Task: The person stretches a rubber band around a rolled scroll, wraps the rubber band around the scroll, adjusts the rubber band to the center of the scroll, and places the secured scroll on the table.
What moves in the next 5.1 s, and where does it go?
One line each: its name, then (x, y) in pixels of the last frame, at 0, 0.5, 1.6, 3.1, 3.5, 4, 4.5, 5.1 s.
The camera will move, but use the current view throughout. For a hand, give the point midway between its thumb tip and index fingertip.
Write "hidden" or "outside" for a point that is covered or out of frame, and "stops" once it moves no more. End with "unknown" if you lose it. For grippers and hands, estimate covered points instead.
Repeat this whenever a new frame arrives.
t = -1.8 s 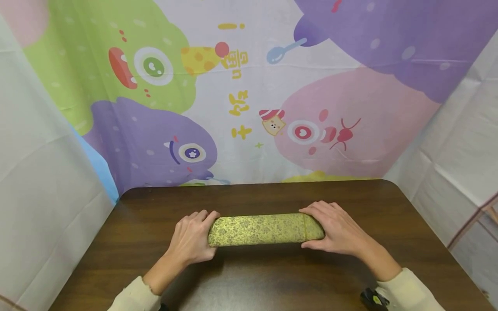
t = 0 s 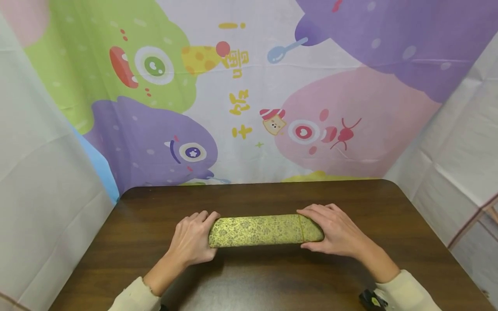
right hand: (295, 225) (293, 225) (293, 225) (291, 225) (288, 226) (288, 225) (288, 225) (284, 227)

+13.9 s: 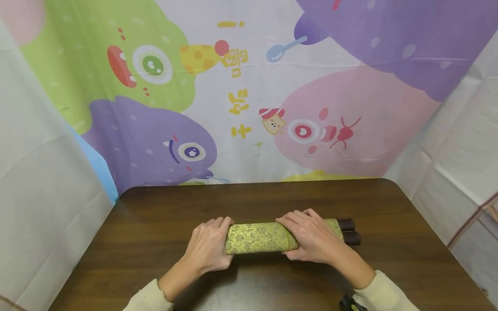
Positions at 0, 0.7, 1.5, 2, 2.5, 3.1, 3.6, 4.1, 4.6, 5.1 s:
thin yellow rubber band: (287, 238) (284, 234) (284, 236) (279, 232) (282, 235) (280, 234) stops

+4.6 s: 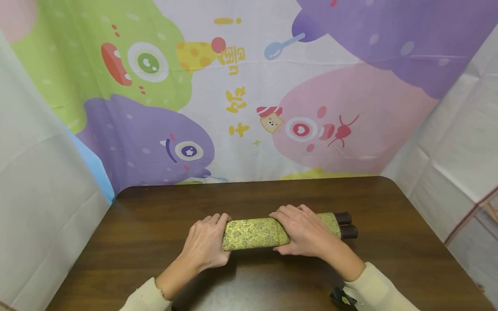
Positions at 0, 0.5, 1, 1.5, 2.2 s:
gold patterned rolled scroll: (275, 232) (275, 234) (272, 233) (265, 230) (266, 222)
thin yellow rubber band: (277, 232) (276, 235) (272, 233) (265, 230) (266, 222)
right hand: (270, 229) (267, 230) (270, 227) (285, 226) (286, 220)

